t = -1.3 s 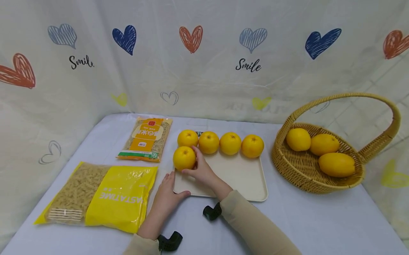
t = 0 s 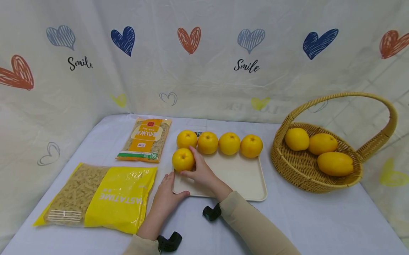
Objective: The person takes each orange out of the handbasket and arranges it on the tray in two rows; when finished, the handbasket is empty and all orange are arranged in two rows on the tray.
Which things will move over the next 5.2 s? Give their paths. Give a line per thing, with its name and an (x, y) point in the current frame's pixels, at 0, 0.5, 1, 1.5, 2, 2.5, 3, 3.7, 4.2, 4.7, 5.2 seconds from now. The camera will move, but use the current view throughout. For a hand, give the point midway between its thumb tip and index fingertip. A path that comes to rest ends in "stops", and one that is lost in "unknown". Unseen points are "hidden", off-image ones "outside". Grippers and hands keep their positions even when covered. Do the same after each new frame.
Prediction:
orange: (335, 164) (335, 164) (335, 164) (335, 164) (334, 163) (333, 163) (331, 162) (333, 158) (313, 148) (268, 152) (229, 153)
right hand: (190, 158) (195, 157) (278, 143) (339, 144) unknown

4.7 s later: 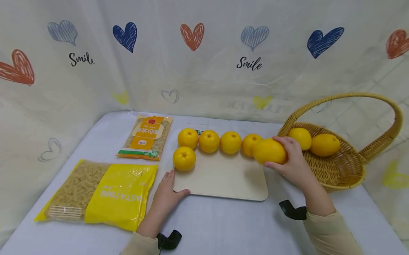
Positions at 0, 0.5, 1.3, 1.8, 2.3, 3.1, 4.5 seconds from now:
orange: (270, 152) (230, 153) (211, 154) (207, 159) stops
right hand: (275, 150) (237, 150) (216, 153) (213, 157) stops

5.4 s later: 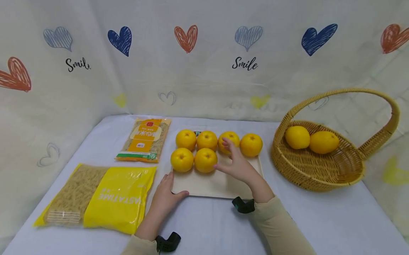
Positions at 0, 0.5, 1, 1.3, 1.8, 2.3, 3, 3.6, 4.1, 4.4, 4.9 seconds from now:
orange: (324, 142) (324, 142) (324, 142) (323, 141) (324, 142) (323, 143) (323, 145) (323, 148) (330, 141) (310, 142) (242, 156)
right hand: (225, 151) (303, 134) (314, 133) (322, 133) (333, 142) (332, 142) (332, 143) (332, 144) (341, 137) (321, 140) (252, 154)

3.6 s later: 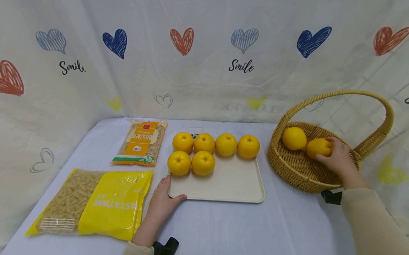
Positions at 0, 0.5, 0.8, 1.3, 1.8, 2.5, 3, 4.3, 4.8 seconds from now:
orange: (320, 149) (327, 142) (307, 144) (241, 158) (229, 162) stops
right hand: (328, 145) (337, 138) (318, 141) (250, 156) (236, 159) (235, 162) (236, 161) stops

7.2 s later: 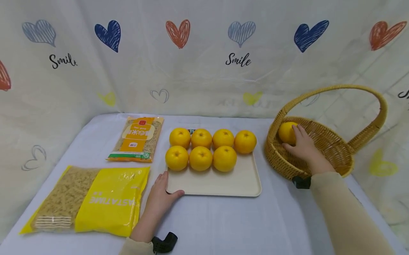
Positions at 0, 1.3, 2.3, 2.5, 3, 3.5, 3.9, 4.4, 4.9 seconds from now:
orange: (289, 132) (289, 137) (302, 134) (306, 137) (302, 138) (280, 143) (266, 147) (258, 151) (252, 156)
right hand: (295, 134) (296, 137) (313, 131) (317, 132) (315, 138) (292, 142) (275, 148) (269, 149) (260, 156)

